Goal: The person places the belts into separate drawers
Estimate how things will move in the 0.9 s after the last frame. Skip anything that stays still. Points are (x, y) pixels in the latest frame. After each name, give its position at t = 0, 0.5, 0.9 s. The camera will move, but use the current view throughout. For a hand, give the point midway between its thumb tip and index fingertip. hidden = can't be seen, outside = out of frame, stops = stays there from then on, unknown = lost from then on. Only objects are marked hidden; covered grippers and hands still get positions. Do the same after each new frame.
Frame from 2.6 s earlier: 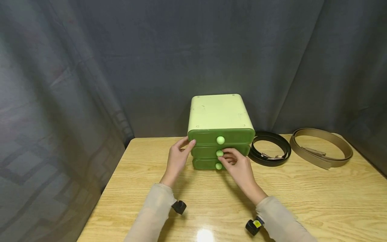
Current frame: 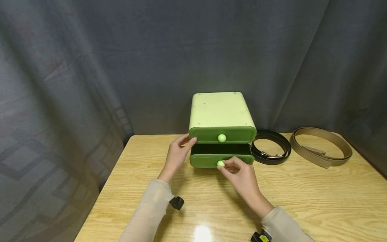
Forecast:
right hand: (222, 168) (223, 173) (223, 176)

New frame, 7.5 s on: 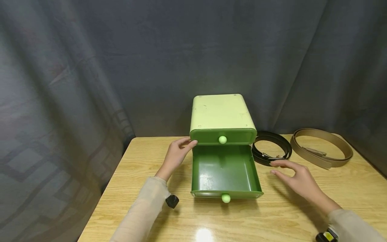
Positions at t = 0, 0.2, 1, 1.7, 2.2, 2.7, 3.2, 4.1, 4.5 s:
coiled black belt: (272, 149) (272, 149) (272, 149) (271, 148) (272, 147) (272, 147) (272, 148) (273, 155) (277, 158)
right hand: (276, 170) (275, 165) (270, 157) (268, 160) (268, 160) (268, 160) (270, 161) (279, 162) (282, 165)

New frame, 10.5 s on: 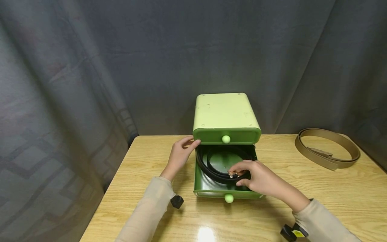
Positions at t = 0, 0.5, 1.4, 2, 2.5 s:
right hand: (235, 180) (238, 185) (239, 177) (239, 191) (237, 205)

